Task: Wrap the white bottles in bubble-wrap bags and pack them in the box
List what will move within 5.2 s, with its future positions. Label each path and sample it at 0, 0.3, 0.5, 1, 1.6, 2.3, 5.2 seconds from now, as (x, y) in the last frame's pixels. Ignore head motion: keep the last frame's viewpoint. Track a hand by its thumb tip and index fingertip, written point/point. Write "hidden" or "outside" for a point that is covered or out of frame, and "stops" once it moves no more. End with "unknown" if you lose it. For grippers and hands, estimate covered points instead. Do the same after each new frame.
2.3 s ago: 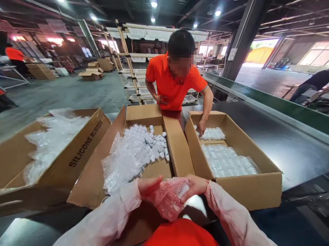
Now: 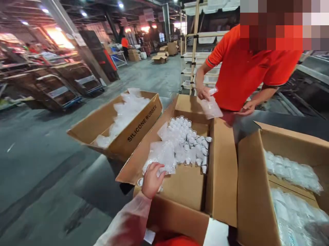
bubble-wrap bag: (161, 157) (162, 157) (176, 178) (218, 201) (219, 213) (220, 213) outside
small white bottle: hidden hidden hidden hidden hidden (203, 216) outside
left hand: (167, 171)/(166, 167) (166, 168)/(168, 166) (174, 170)/(177, 169) (172, 195)/(174, 186) unknown

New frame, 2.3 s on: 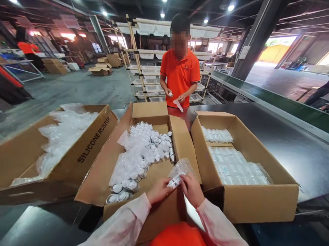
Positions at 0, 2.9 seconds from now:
bubble-wrap bag: (182, 172) (181, 186)
small white bottle: (174, 182) (179, 195)
left hand: (172, 189)/(174, 187) (177, 198)/(174, 195)
right hand: (183, 180)/(178, 176) (185, 187)/(183, 184)

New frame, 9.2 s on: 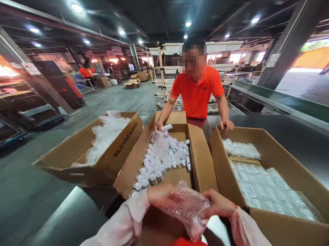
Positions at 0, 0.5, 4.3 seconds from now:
white bottle in bubble-wrap bag: (188, 208) (194, 185) hidden
bunch of bubble-wrap bags: (111, 128) (111, 128) (113, 118)
right hand: (202, 220)/(202, 212) (206, 188)/(205, 185) unknown

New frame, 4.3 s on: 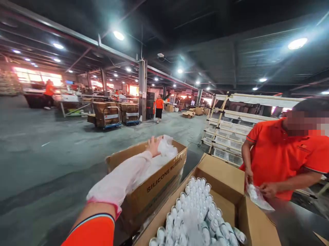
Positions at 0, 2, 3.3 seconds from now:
bunch of bubble-wrap bags: (164, 148) outside outside
left hand: (160, 153)/(162, 138) (230, 237)/(229, 221) outside

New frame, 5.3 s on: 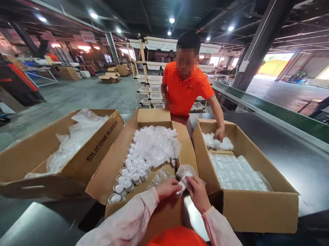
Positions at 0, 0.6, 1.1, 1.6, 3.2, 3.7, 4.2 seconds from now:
bubble-wrap bag: (187, 176) (189, 166) (192, 172) (187, 173) (171, 181) (183, 171) (181, 174)
small white bottle: (182, 186) (180, 171) (180, 177) (181, 179) (169, 185) (180, 183) (182, 189)
left hand: (183, 187)/(180, 191) (178, 176)/(181, 183) (177, 179)/(180, 185) (182, 181)/(183, 184) (176, 187)/(177, 169) (165, 171)/(163, 152) unknown
right hand: (189, 183)/(184, 177) (191, 183)/(186, 179) (190, 182)/(186, 176) (188, 182)/(186, 180) (174, 188)/(173, 171) (186, 179)/(183, 176) (184, 199)/(179, 183)

